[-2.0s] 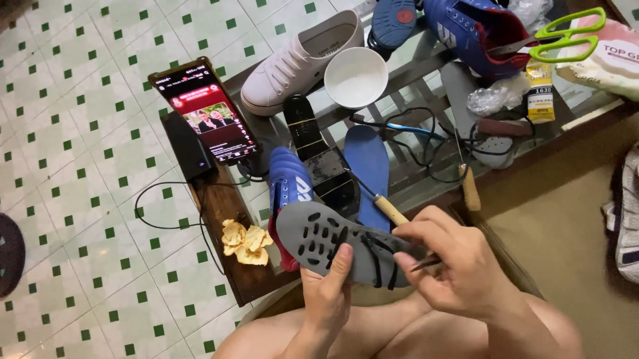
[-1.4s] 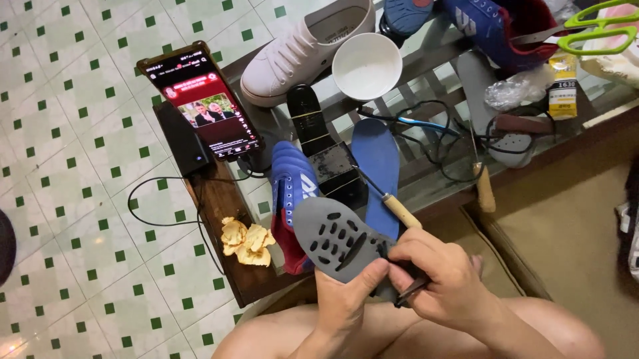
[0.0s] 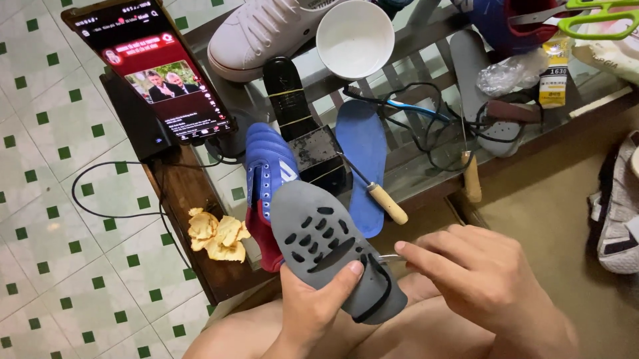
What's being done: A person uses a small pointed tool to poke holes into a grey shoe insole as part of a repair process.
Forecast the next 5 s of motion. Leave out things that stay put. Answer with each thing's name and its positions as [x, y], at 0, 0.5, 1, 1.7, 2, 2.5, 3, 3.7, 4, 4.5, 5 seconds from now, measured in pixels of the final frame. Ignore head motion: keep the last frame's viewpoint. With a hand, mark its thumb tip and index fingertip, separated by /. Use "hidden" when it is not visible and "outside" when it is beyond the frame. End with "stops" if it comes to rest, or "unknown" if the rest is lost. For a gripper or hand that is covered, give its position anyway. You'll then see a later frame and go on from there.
grey insole with black pads: [337, 253] [337, 252] [337, 252] [337, 252] [337, 252] [337, 255] [335, 250] [420, 308] [392, 266] stops
small pointed metal tool: [395, 257] [394, 259] [396, 257] [395, 258] [395, 254] [393, 251] [416, 256] [432, 232] [437, 223] [399, 256] [396, 259]
left hand: [351, 270]/[345, 253] [354, 270]/[350, 252] [355, 271]/[348, 251] [355, 269]/[349, 251] [354, 269]/[348, 250] [356, 270]/[350, 251] [353, 265]/[337, 243] [393, 307]/[398, 290] [365, 280]/[376, 248] [367, 278]/[376, 252] [370, 280]/[381, 254]
right hand: [424, 268]/[404, 248] [421, 266]/[402, 248] [420, 264]/[402, 248] [415, 264]/[400, 249] [414, 262]/[401, 247] [405, 257]/[395, 245] [406, 268]/[391, 247] [440, 271]/[429, 267] [443, 240]/[441, 219] [415, 267]/[411, 257] [412, 266]/[408, 261]

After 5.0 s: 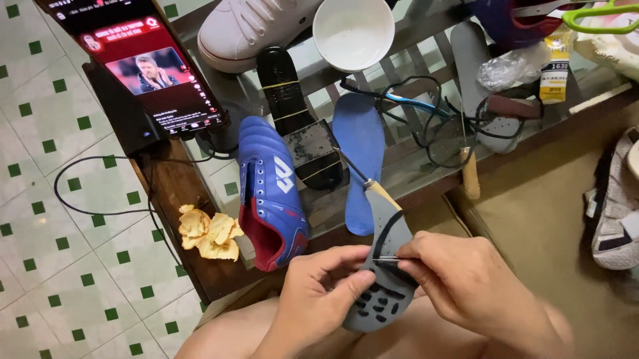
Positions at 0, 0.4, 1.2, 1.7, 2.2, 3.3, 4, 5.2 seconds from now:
grey insole with black pads: [385, 267] [385, 277] [387, 273] [387, 269] [383, 265] [381, 259] [379, 256] [375, 252]
small pointed metal tool: [393, 259] [394, 260] [394, 256] [391, 256] [387, 253] [386, 249] [386, 244] [383, 235]
left hand: [366, 281]/[377, 255] [367, 283]/[380, 253] [367, 284]/[380, 250] [369, 283]/[377, 250] [366, 278]/[375, 246] [370, 271]/[374, 243] [370, 267]/[374, 238] [372, 267]/[372, 233]
right hand: [409, 267]/[405, 262] [411, 269]/[410, 265] [413, 265]/[412, 262] [412, 266]/[405, 259] [405, 261]/[405, 257] [397, 257]/[399, 253] [393, 254]/[392, 245] [390, 246]/[392, 238]

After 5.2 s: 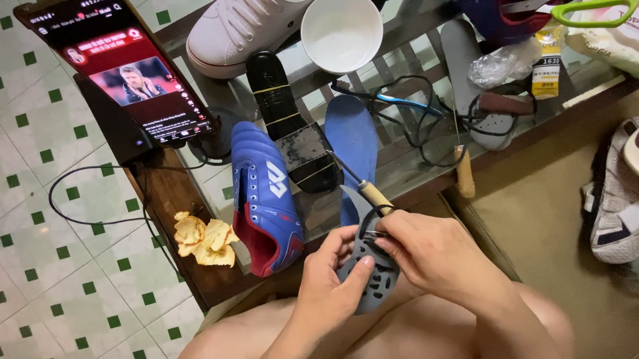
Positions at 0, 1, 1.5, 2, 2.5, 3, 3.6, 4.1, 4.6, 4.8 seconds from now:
grey insole with black pads: [369, 251] [369, 250] [369, 248] [370, 248] [368, 247] [367, 247] [367, 246] [373, 239] stops
small pointed metal tool: [377, 234] [376, 229] [377, 229] [377, 228] [375, 227] [374, 226] [374, 224] [392, 228] [384, 239] [385, 242]
left hand: [367, 266]/[367, 232] [367, 265]/[366, 230] [368, 263]/[366, 228] [368, 262]/[367, 228] [368, 261]/[366, 226] [368, 260]/[365, 227] [366, 258]/[365, 225] [360, 254]/[357, 223] [364, 263]/[365, 232] [366, 266]/[366, 235]
right hand: [384, 245]/[386, 237] [382, 241]/[383, 231] [382, 240]/[384, 230] [382, 239]/[383, 230] [381, 238]/[384, 228] [381, 237]/[385, 228] [381, 235]/[384, 227] [400, 238]/[391, 220] [393, 248]/[389, 232] [394, 250]/[390, 236]

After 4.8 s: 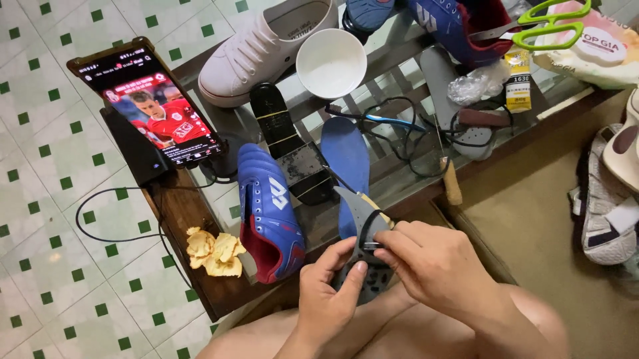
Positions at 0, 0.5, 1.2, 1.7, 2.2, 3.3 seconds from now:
grey insole with black pads: [365, 247] [369, 248] [370, 250] [367, 245] [365, 241] [356, 280]
small pointed metal tool: [373, 245] [378, 246] [379, 248] [426, 248] [423, 255] [386, 261]
left hand: [360, 270]/[359, 242] [361, 272]/[363, 243] [362, 273]/[363, 243] [362, 274]/[359, 242] [360, 274]/[358, 240] [350, 278]/[348, 236]
right hand: [382, 252]/[378, 240] [385, 253]/[383, 243] [385, 250]/[388, 250] [387, 252]/[383, 249] [388, 259]/[379, 251] [385, 271]/[385, 266]

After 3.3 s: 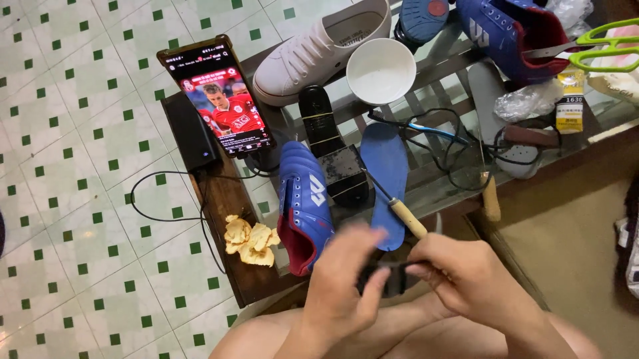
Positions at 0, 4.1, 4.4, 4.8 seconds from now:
grey insole with black pads: [387, 277] [363, 255] [358, 255] [348, 264]
left hand: [382, 275]/[385, 233] [383, 269]/[380, 242] [377, 266]/[371, 239] [374, 266]/[360, 238]

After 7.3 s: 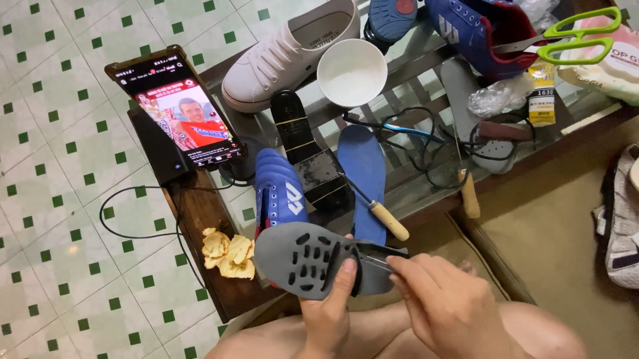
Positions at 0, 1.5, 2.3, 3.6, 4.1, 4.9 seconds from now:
small pointed metal tool: [381, 264] [380, 258] [377, 253] stops
left hand: [350, 268]/[333, 239] [360, 276]/[346, 250] [363, 276]/[350, 250] [358, 270]/[339, 245] [361, 273]/[351, 249] [357, 269]/[338, 243]
right hand: [403, 281]/[395, 260] [397, 272]/[390, 256] [397, 270]/[390, 251] [392, 267]/[387, 254] stops

